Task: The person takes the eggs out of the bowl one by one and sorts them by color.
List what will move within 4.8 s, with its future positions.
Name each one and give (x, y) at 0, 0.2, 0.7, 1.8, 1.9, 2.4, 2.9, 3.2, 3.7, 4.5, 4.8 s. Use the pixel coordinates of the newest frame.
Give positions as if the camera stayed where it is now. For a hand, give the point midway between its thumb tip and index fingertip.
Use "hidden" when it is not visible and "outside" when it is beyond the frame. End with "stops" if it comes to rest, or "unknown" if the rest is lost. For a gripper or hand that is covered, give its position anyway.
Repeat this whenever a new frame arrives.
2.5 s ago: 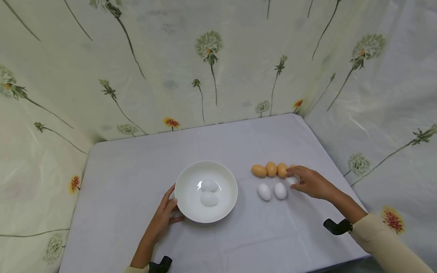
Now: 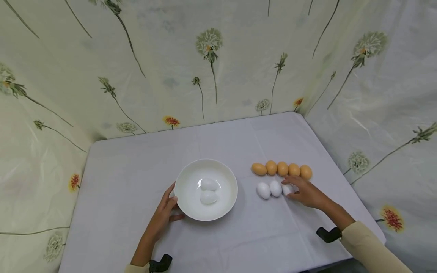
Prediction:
white egg: (209, 184) (209, 184) (209, 184) (209, 184) (209, 184) (209, 185) (208, 185) (207, 186) (207, 185) (256, 165) (278, 168)
right hand: (291, 188) (292, 187) (285, 172) (227, 174) (225, 174) (218, 181) (216, 185) (214, 186) (215, 184) (259, 165) (281, 168)

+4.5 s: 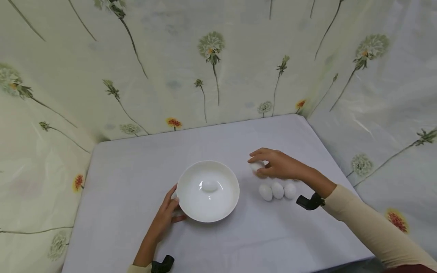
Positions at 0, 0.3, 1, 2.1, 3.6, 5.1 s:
white egg: (257, 167) (279, 170) (304, 183) (301, 190) stops
right hand: (260, 167) (282, 170) (306, 182) (302, 188) (258, 165) (216, 188)

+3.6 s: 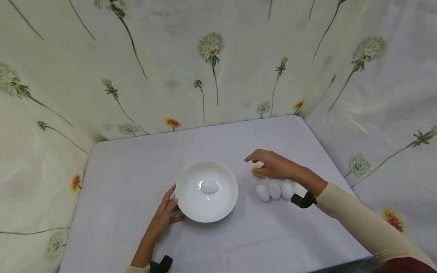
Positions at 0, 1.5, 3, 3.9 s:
white egg: (209, 187) (207, 190) (249, 165) (309, 176)
right hand: (257, 166) (215, 188) (251, 166) (311, 175)

